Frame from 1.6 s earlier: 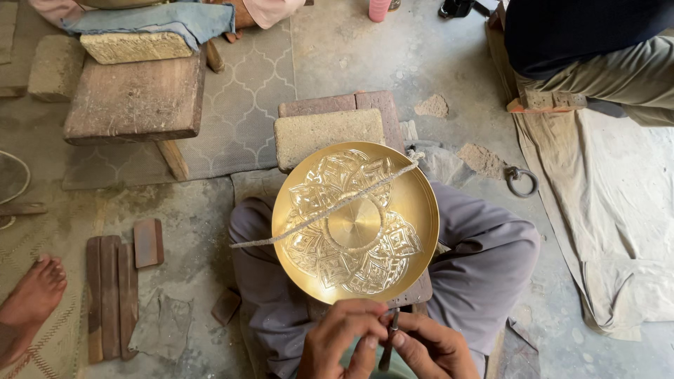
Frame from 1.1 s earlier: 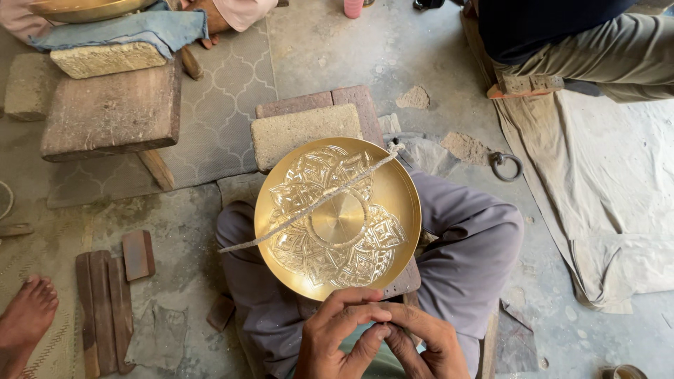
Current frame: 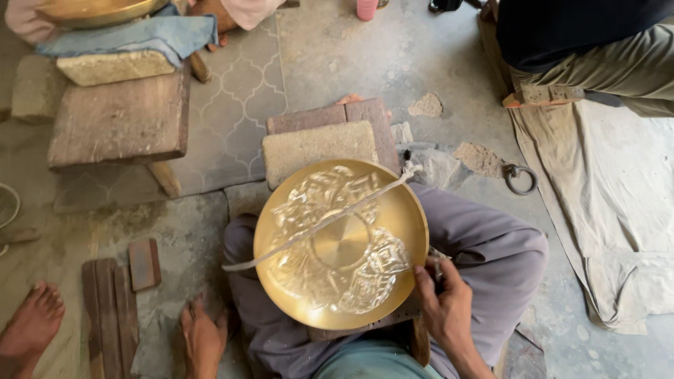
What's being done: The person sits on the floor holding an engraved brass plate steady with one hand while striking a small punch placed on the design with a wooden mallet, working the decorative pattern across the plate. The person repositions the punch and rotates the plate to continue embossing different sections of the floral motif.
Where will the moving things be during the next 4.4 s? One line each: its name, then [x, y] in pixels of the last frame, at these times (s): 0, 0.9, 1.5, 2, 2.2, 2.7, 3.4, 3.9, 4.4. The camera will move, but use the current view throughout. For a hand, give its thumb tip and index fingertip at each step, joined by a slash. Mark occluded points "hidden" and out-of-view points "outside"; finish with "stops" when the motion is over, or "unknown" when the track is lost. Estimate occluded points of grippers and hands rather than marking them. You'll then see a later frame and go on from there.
engraved brass plate: [341, 243] [303, 266] stops
small metal punch with wooden handle: [437, 274] [475, 280] [427, 281] [428, 288] [458, 291] [430, 291] [427, 300] [429, 291] [426, 291]
small dark sharpening stone: [227, 319] [444, 214] [416, 260] [416, 261] [424, 266] [416, 273] [416, 283] stops
left hand: [222, 306]/[203, 286] [428, 209]/[452, 195] [419, 232]/[425, 239] [408, 236]/[424, 239] [418, 242]/[438, 244] [398, 240]/[411, 242] [407, 249]/[405, 246] [414, 248]/[413, 242] [407, 257]/[410, 250]
right hand: [419, 269]/[421, 264] [480, 296]/[475, 270] [426, 303]/[431, 281] [414, 285]/[437, 262] [446, 289]/[451, 278] [439, 310]/[438, 283] [436, 326]/[432, 296] [435, 306]/[436, 295] [428, 295]/[431, 289]

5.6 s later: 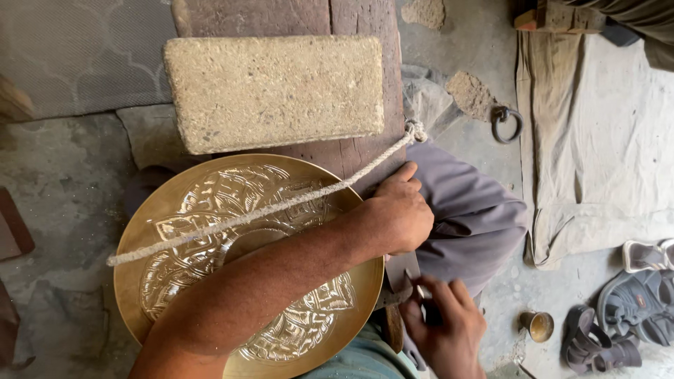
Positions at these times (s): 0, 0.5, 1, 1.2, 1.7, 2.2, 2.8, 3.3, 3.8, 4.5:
small metal punch with wooden handle: [417, 293] [416, 284] [419, 302] [414, 279] [420, 302] [419, 300] [416, 294] [418, 306] [414, 277] [419, 289]

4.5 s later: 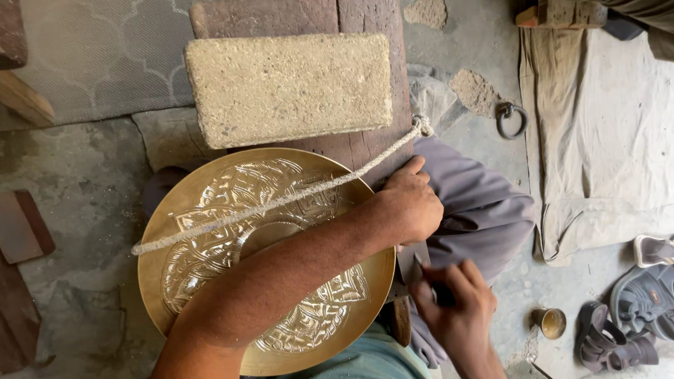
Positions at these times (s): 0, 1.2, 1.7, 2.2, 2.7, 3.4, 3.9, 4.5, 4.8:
small metal punch with wooden handle: [430, 279] [428, 267] [434, 297] [427, 286] [425, 274] [428, 275] [428, 285] [430, 272] [433, 287]
left hand: [402, 232]/[409, 223] [410, 228]/[411, 222] [406, 240]/[407, 227] [421, 225]/[412, 224] [424, 223]/[416, 221] [413, 230]/[413, 222] [415, 228]/[415, 221] [411, 235]/[414, 222] [417, 228]/[419, 218]
right hand: [422, 285]/[429, 274] [423, 274]/[428, 266] [432, 304]/[438, 284] [430, 296]/[432, 280] [429, 280]/[426, 266] stops

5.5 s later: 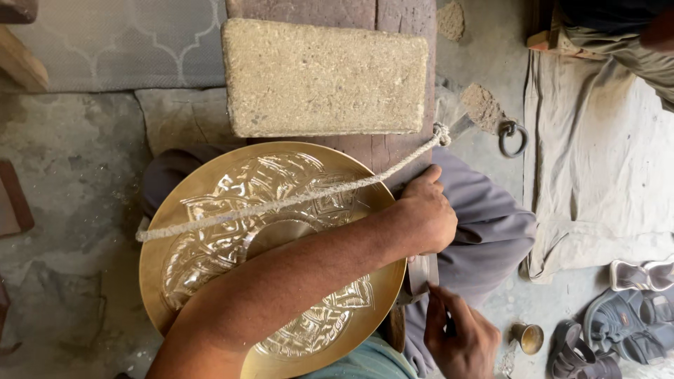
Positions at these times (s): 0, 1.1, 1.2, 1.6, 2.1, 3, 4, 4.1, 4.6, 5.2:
small metal punch with wooden handle: [440, 305] [438, 300] [439, 288] [439, 289] [439, 309] [436, 304] [431, 297] [432, 298] [434, 275] [435, 293]
left hand: [421, 239]/[422, 228] [426, 241]/[428, 230] [425, 241]/[426, 230] [425, 240]/[426, 229] [428, 240]/[429, 229] [433, 232]/[422, 230] [428, 239]/[418, 234] [429, 237]/[420, 234] [432, 236]/[421, 234] [426, 235]/[420, 229]
right hand: [435, 289]/[434, 280] [435, 288]/[434, 280] [435, 288]/[434, 280] [435, 285]/[435, 278] [436, 287]/[436, 280] [436, 312]/[439, 295] [435, 305]/[438, 291] [434, 307]/[437, 293] [434, 284]/[435, 274] [434, 289]/[435, 279]

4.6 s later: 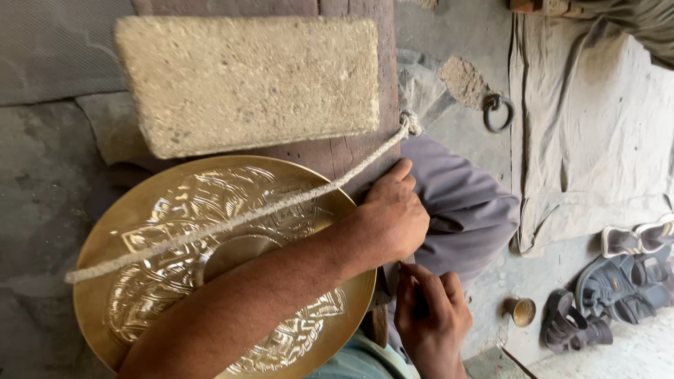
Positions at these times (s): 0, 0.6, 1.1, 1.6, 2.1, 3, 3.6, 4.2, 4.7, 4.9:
small metal punch with wooden handle: [409, 278] [411, 296] [407, 283] [410, 309] [409, 287] [413, 309] [410, 284] [410, 312] [407, 283] [410, 311]
left hand: [407, 234]/[397, 231] [401, 233]/[395, 226] [397, 239]/[394, 228] stops
right hand: [409, 286]/[409, 277] [410, 292]/[410, 283] [406, 289]/[403, 281] [406, 295]/[408, 286] [405, 292]/[405, 284] [410, 293]/[410, 284] [405, 292]/[404, 281] [405, 298]/[404, 289] [401, 290]/[404, 288] [405, 293]/[409, 291]

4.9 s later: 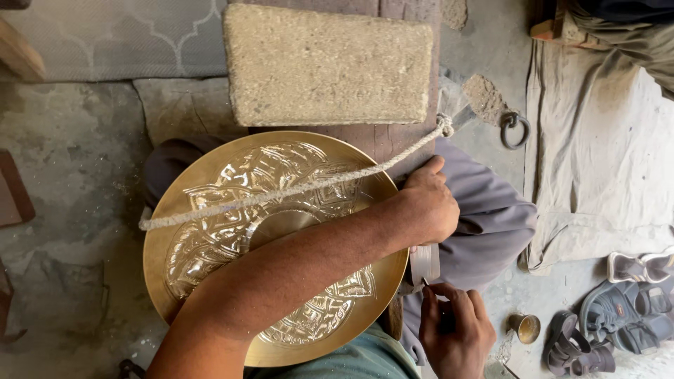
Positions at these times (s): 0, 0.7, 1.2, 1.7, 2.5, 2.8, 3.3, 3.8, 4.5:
engraved brass plate: [278, 248] [278, 248] [278, 248] [278, 248] [294, 258] [297, 262] [351, 198] [344, 209] [344, 209]
small metal punch with wooden handle: [435, 296] [435, 297] [435, 292] [489, 296] [440, 217] [414, 206] [481, 187] [450, 256] [403, 358]
small dark sharpening stone: [424, 262] [424, 261] [424, 261] [433, 275] hidden hidden hidden outside outside
left hand: [421, 230]/[425, 219] [416, 231]/[422, 221] [418, 231]/[422, 221] [429, 248]/[434, 242] [152, 320]/[139, 316] [142, 315]/[99, 293] [202, 234]/[204, 218] [247, 330]/[230, 311] outside
right hand: [431, 279]/[435, 278] [431, 282]/[436, 278] [427, 281]/[432, 278] [479, 303]/[485, 287] [424, 217]/[427, 204] [409, 210]/[405, 202] [480, 187]/[468, 181] [530, 257]/[512, 246] [453, 348]/[440, 314]

